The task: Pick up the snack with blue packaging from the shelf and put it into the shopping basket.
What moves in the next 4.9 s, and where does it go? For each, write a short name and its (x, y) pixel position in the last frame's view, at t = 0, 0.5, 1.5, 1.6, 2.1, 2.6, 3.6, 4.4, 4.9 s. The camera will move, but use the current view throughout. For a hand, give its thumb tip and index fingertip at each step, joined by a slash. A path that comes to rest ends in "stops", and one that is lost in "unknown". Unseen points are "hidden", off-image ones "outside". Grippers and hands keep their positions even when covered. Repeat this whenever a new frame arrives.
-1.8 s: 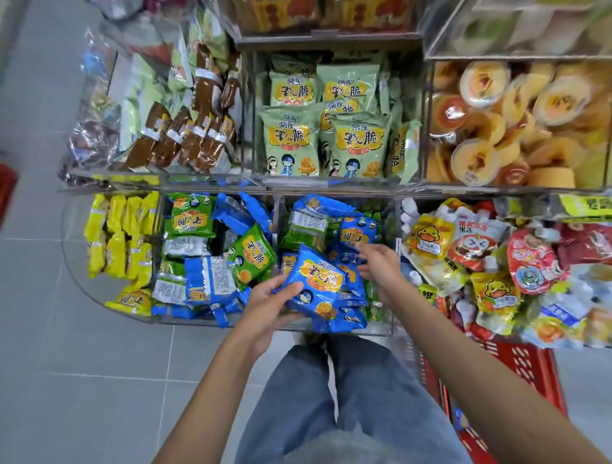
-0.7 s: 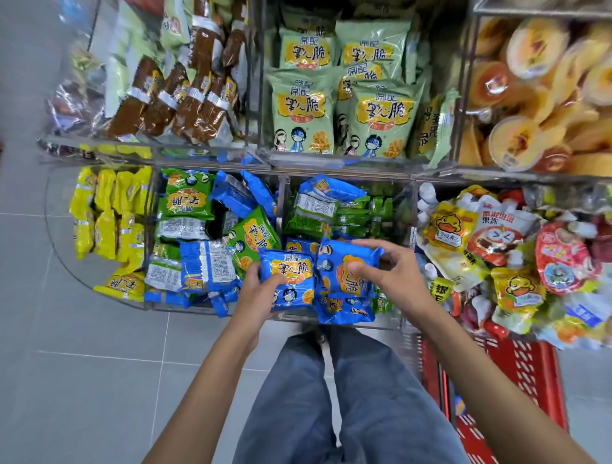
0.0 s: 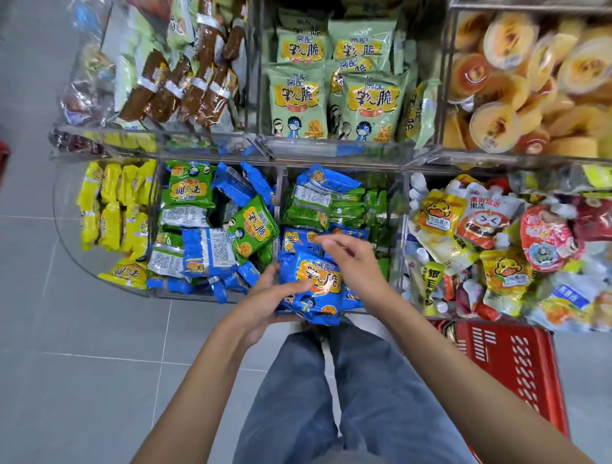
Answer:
blue snack packet: (286, 273) (266, 289) (255, 280) (250, 276) hidden hidden hidden hidden hidden
blue snack packet: (315, 284) (295, 291) (285, 287) (282, 282) (277, 266) (264, 240) hidden hidden hidden
blue snack packet: (350, 235) (342, 245) (349, 241) (344, 250) (321, 261) (296, 257) (297, 257) (362, 374) outside
blue snack packet: hidden hidden hidden hidden hidden hidden (352, 256) (442, 451) outside
left hand: (312, 281)/(304, 266) (291, 291)/(282, 280) (282, 285)/(272, 276) (280, 280)/(263, 273) (287, 261)/(293, 258) (305, 255)/(311, 249) (299, 260)/(298, 257) (357, 357)/(362, 358) outside
right hand: (321, 241)/(309, 243) (337, 239)/(362, 255) (354, 244)/(361, 244) (354, 248)/(352, 241) (315, 236)/(329, 219) (312, 223)/(307, 207) (351, 260)/(360, 263) (448, 459)/(455, 450) outside

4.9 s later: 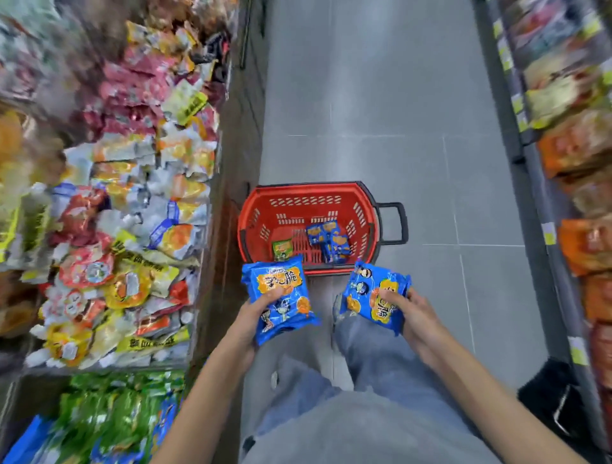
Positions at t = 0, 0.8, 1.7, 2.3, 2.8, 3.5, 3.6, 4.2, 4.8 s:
blue snack packet: hidden (294, 226) (299, 229) (302, 236) (305, 238) (319, 235) (320, 233) (344, 243) (337, 239)
blue snack packet: (281, 297) (306, 233) (311, 238) (323, 228) (335, 231) (333, 226) stops
blue snack packet: (376, 297) (334, 235) stops
left hand: (284, 295)/(290, 291) (311, 231)/(311, 234) (313, 232)/(314, 238) (305, 233)/(303, 236) (307, 235)/(306, 238) (310, 235)/(321, 238) (312, 235)/(313, 238) (306, 242)/(306, 242) (314, 239)/(321, 239)
right hand: (375, 293)/(373, 286) (339, 239)/(338, 235) (318, 233)/(314, 237) (319, 225)/(324, 229) (343, 229)/(347, 228) (313, 239)/(320, 238) (314, 240)/(319, 239) (336, 242)/(352, 248) (317, 246)/(323, 243)

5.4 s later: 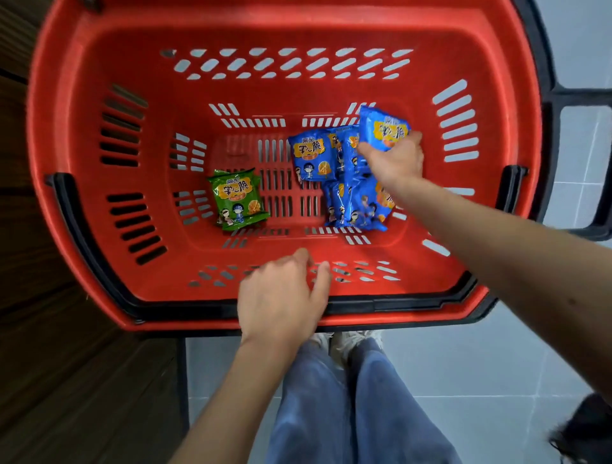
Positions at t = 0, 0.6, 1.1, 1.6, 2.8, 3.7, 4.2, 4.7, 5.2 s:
blue snack packet: (384, 134) (361, 147) (367, 146) stops
left hand: (327, 258)/(309, 267) (331, 259)/(317, 254) (317, 265)/(307, 257) unknown
right hand: (358, 139)/(405, 136) (367, 140)/(398, 122) (393, 194)/(408, 181) unknown

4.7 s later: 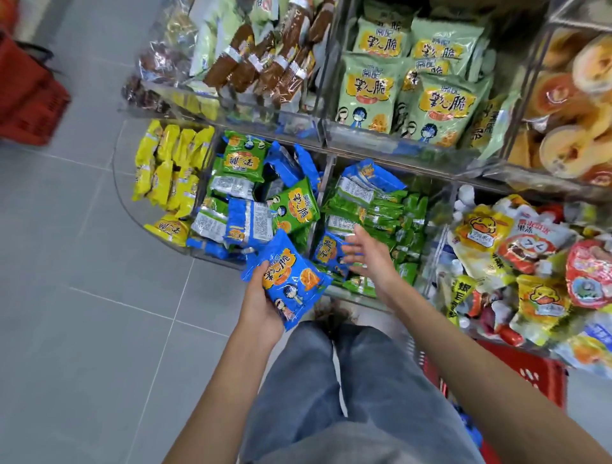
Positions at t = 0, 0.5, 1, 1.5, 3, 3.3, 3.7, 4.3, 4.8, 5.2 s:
blue snack packet: (288, 279) (281, 299) (291, 254) (325, 258) (308, 290) (305, 321) (340, 350) outside (496, 460) (465, 413)
blue snack packet: (331, 252) (330, 257) (359, 238) (331, 223) (310, 251) (323, 286) (386, 342) outside outside (507, 440)
blue snack packet: (373, 179) (373, 179) (373, 179) (373, 179) (388, 237) (423, 299) (441, 443) outside outside (469, 451)
left hand: (272, 259)/(290, 258) (280, 284)/(288, 282) (291, 240)/(285, 237) (331, 224)/(323, 215) (310, 252)/(301, 242) (321, 281)/(315, 268) (376, 329)/(374, 313) outside outside/(514, 447) (490, 425)/(480, 407)
right hand: (350, 227)/(342, 241) (334, 266)/(346, 254) (370, 236)/(367, 234) (369, 200)/(354, 205) (394, 255)/(399, 243) (432, 311)/(438, 298) (440, 456)/(444, 444) outside outside (457, 448)/(462, 447)

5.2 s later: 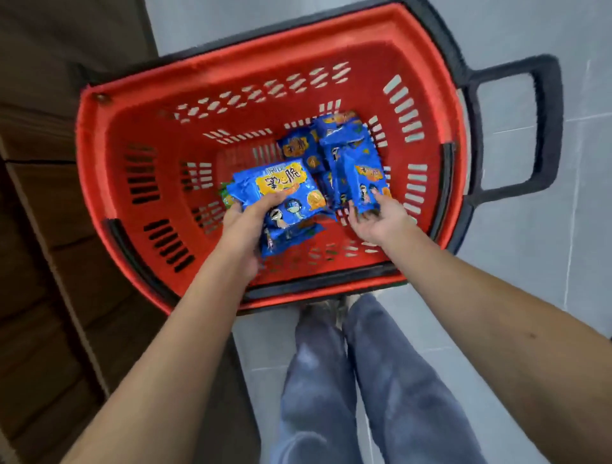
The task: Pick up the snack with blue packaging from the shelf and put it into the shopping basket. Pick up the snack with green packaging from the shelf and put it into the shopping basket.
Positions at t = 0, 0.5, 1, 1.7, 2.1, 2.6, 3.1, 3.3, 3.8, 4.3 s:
blue snack packet: (290, 237) (289, 229) (280, 196) (278, 203) (314, 198) (361, 166) stops
blue snack packet: (282, 194) (286, 178) (339, 133) (350, 155) (350, 155) hidden hidden hidden hidden hidden
left hand: (286, 196)/(274, 196) (295, 182)/(280, 182) (279, 182)/(274, 178) (277, 188)/(273, 183) (282, 178)/(303, 177) (292, 255)/(291, 259) (285, 258)/(280, 253) (265, 305)/(259, 278) unknown
right hand: (368, 191)/(360, 195) (347, 184)/(335, 196) (339, 150)/(350, 159) (344, 159)/(347, 161) (285, 217)/(326, 169) (354, 174)/(381, 150) (357, 196)/(377, 171) (353, 274)/(367, 223) unknown

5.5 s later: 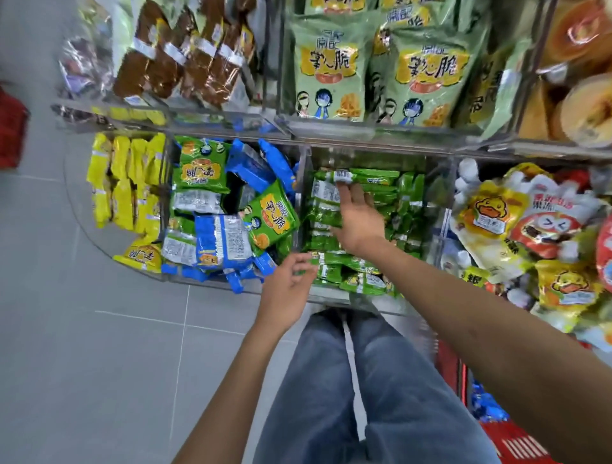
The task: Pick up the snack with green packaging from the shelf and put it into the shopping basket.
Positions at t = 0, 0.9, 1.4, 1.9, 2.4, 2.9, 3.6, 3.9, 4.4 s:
green snack packet: (327, 196) (305, 269) (300, 295) (296, 303) (287, 283) (281, 284) (279, 268) (263, 270) (262, 267)
green snack packet: hidden (327, 241) (327, 241) (323, 231) (348, 217) (345, 271) (312, 282) (293, 276) (293, 268)
left hand: (315, 265)/(314, 256) (294, 261)/(297, 258) (291, 296)/(291, 289) (286, 312)/(288, 307) (286, 300)/(280, 282) (268, 285)/(275, 281) (313, 279)/(304, 258) (293, 274)/(287, 260) (291, 264)/(288, 256)
right hand: (332, 230)/(339, 184) (322, 272)/(315, 277) (301, 250)/(298, 258) (338, 248)/(332, 211) (342, 229)/(358, 209) (340, 288)/(356, 228) (292, 237)/(297, 244) (327, 219)/(325, 178) (331, 205)/(329, 170)

